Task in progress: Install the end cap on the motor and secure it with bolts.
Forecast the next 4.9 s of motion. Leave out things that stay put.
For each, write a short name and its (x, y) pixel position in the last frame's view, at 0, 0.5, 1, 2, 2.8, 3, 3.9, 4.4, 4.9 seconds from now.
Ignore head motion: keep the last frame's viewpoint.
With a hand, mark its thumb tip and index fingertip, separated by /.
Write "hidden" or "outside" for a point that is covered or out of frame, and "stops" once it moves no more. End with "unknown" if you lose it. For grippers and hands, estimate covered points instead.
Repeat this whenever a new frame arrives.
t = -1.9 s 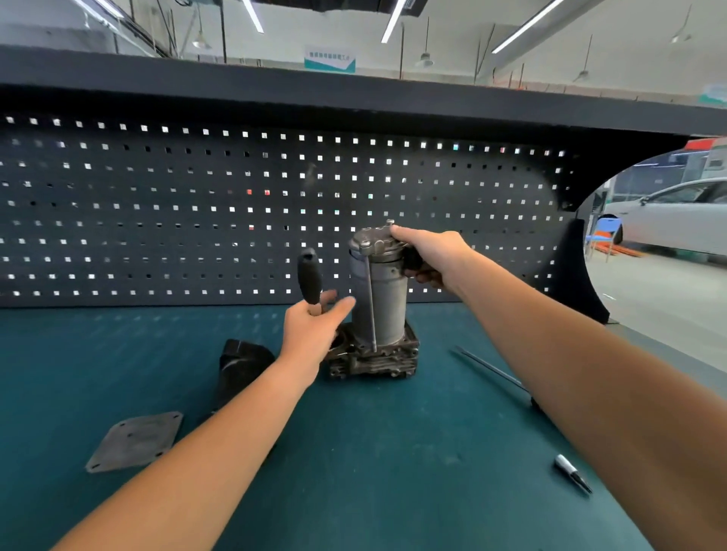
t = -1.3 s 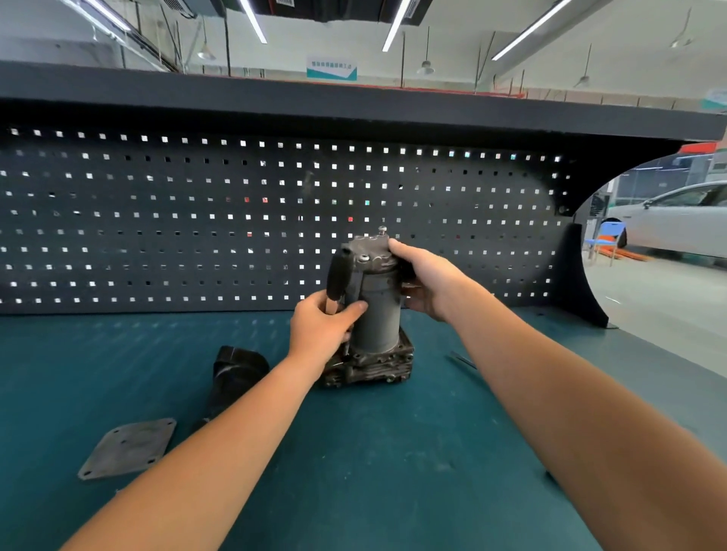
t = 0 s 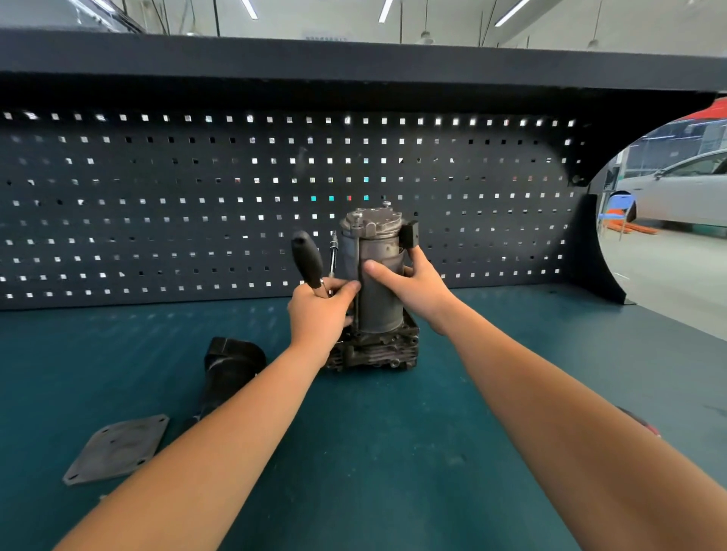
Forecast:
ratchet wrench with black handle and extension bar: (317, 282) (326, 290) (293, 290) (326, 215) (318, 220) (301, 226) outside outside outside
gray cylindrical motor assembly with end cap and cast base: (376, 293) (377, 294) (373, 293) (373, 319) (386, 355) (386, 353) (387, 359) stops
left hand: (355, 280)/(353, 286) (356, 284)/(360, 290) (335, 287)/(341, 279) (359, 215)/(353, 258) (355, 220)/(354, 271) (342, 218)/(348, 274) (257, 84)/(223, 119) (288, 72)/(258, 105) (367, 43)/(316, 57)
right hand: (363, 262)/(382, 242) (362, 263)/(383, 240) (360, 263)/(409, 198) (369, 282)/(375, 289) (345, 312)/(338, 175) (338, 306)/(334, 198) (334, 312)/(332, 219) stops

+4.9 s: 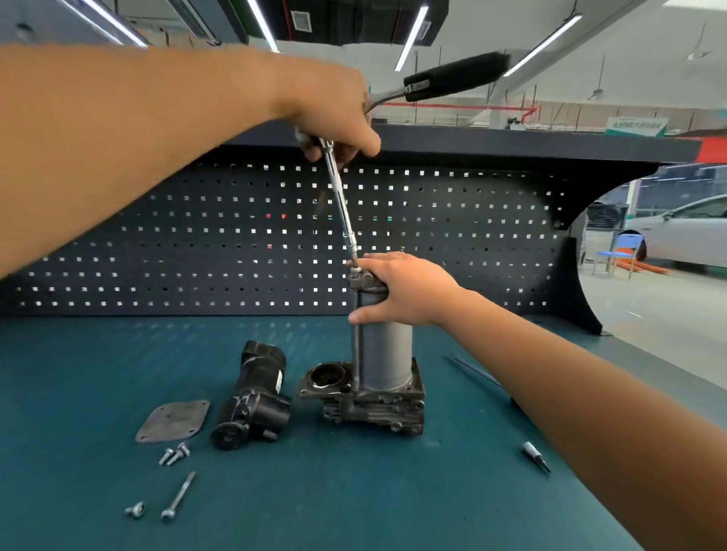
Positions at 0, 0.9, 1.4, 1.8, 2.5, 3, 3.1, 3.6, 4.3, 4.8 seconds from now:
ratchet wrench with black handle and extension bar: (373, 102) (354, 105) (318, 112) (300, 110) (326, 109) (342, 109) (324, 110) (326, 114) (322, 118) (307, 125)
left hand: (374, 150)/(343, 160) (378, 99)/(388, 132) (340, 101)/(362, 110) (323, 106)/(346, 114) (353, 96)/(377, 108) (367, 98)/(371, 95) (350, 79)/(349, 68) (274, 72)/(284, 80) (273, 82)/(277, 92) (234, 97)/(255, 103)
right hand: (344, 317)/(345, 253) (344, 317)/(360, 265) (335, 307)/(351, 254) (343, 198)/(329, 206) (339, 224)/(335, 236) (340, 238)/(341, 242) (337, 237)/(340, 243) (351, 231)/(341, 229) (350, 238)/(342, 234) (349, 227)/(337, 231)

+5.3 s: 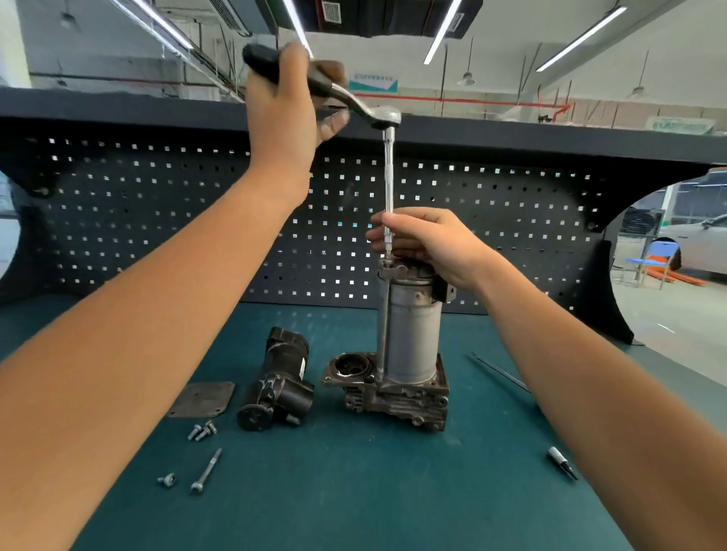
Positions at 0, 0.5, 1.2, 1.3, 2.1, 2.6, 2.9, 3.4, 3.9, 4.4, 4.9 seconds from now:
ratchet wrench with black handle and extension bar: (354, 105) (362, 103) (382, 105) (378, 107) (368, 101) (346, 100) (349, 103) (329, 108) (315, 109) stops
left hand: (306, 56)/(319, 65) (315, 55)/(325, 65) (373, 38)/(370, 32) (367, 40)/(367, 38) (323, 46)/(336, 55) (300, 60)/(308, 61) (331, 54)/(337, 57) (288, 82)/(299, 80) (279, 88)/(293, 87) (274, 90)/(283, 86) (271, 81)/(280, 86)
right hand: (378, 215)/(370, 224) (371, 215)/(363, 243) (365, 214)/(366, 248) (360, 208)/(365, 256) (374, 217)/(362, 226) (372, 213)/(359, 217) (368, 212)/(362, 219) (357, 299)/(387, 273) (382, 281)/(392, 243) (410, 258)/(422, 278) (416, 256)/(420, 281)

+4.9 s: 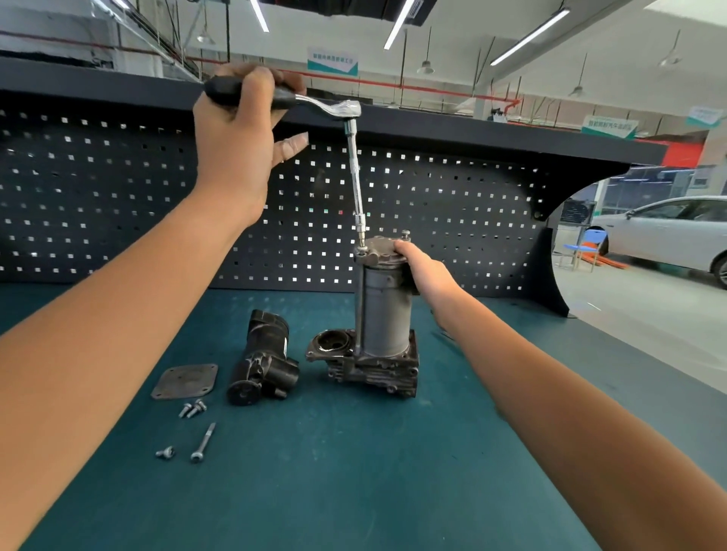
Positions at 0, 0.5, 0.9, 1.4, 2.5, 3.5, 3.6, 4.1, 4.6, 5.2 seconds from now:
ratchet wrench with black handle and extension bar: (317, 105) (334, 101) (335, 103) (363, 101) (344, 106) (370, 96) (353, 103) (345, 105) (374, 105) (346, 99)
left hand: (271, 76)/(281, 82) (295, 70)/(311, 75) (289, 75)/(305, 78) (328, 60)/(341, 65) (290, 71)/(301, 73) (311, 37)/(326, 50) (291, 61)/(308, 65) (271, 63)/(302, 65) (340, 57)/(348, 64) (293, 44)/(311, 62)
right hand: (393, 240)/(395, 263) (368, 221)/(357, 221) (364, 196)/(350, 195) (348, 204)/(347, 211) (358, 213)/(350, 220) (361, 207)/(355, 214) (362, 209)/(353, 214) (359, 206)/(354, 211) (349, 210)/(354, 221) (350, 206)/(347, 217)

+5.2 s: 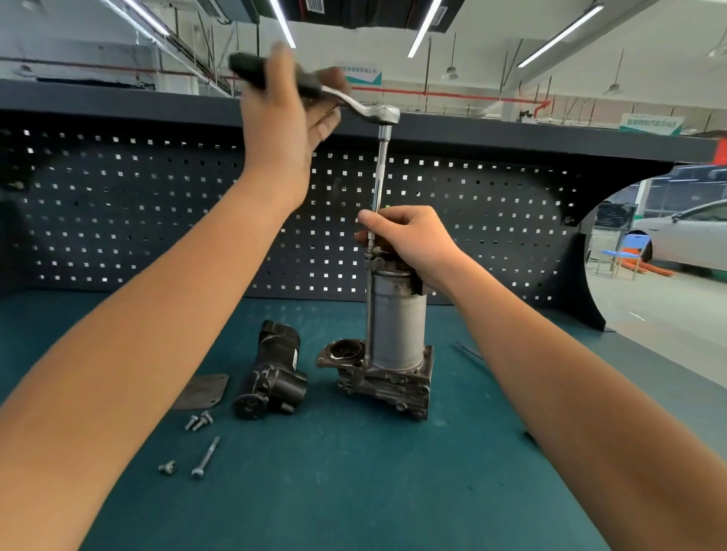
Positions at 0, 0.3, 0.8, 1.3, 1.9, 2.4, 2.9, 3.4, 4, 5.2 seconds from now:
ratchet wrench with black handle and extension bar: (349, 102) (337, 112) (349, 110) (340, 110) (333, 116) (352, 105) (352, 106) (364, 106) (348, 107) (338, 111)
left hand: (291, 48)/(311, 66) (282, 76)/(305, 82) (299, 74)/(317, 82) (289, 70)/(304, 77) (269, 89)/(305, 96) (294, 74)/(317, 79) (310, 73)/(324, 80) (352, 63)/(359, 78) (307, 68)/(319, 81) (302, 83)/(316, 90)
right hand: (357, 214)/(355, 225) (358, 220)/(356, 231) (365, 217)/(359, 225) (366, 217)/(357, 233) (364, 217)/(356, 223) (366, 211)/(357, 219) (369, 207)/(361, 216) (367, 212)/(363, 213) (367, 211)/(360, 216) (363, 211)/(354, 221)

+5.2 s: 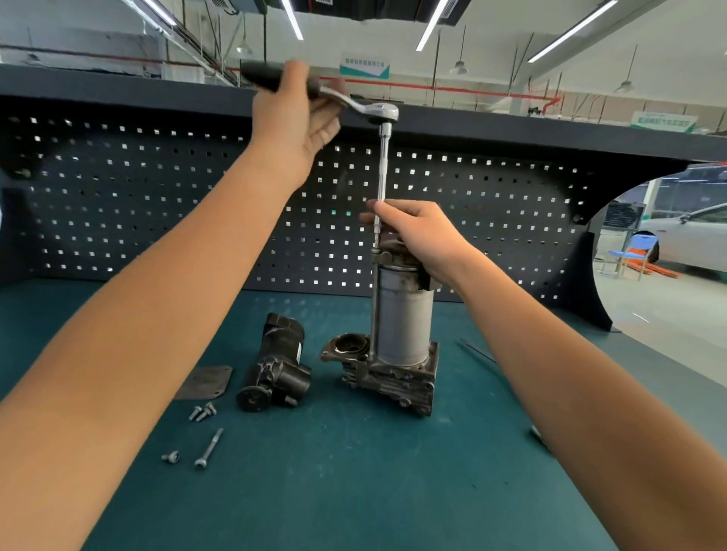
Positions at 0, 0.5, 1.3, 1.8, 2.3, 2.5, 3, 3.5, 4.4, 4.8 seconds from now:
ratchet wrench with black handle and extension bar: (348, 101) (364, 97) (341, 112) (350, 110) (363, 101) (346, 110) (361, 106) (362, 103) (354, 103) (350, 117)
left hand: (311, 71)/(325, 79) (339, 51)/(341, 60) (294, 86)/(327, 94) (306, 88)/(333, 92) (321, 69)/(342, 75) (311, 91)/(340, 95) (332, 82)/(342, 86) (330, 78)/(331, 86) (336, 87)/(323, 76) (325, 103)/(337, 100)

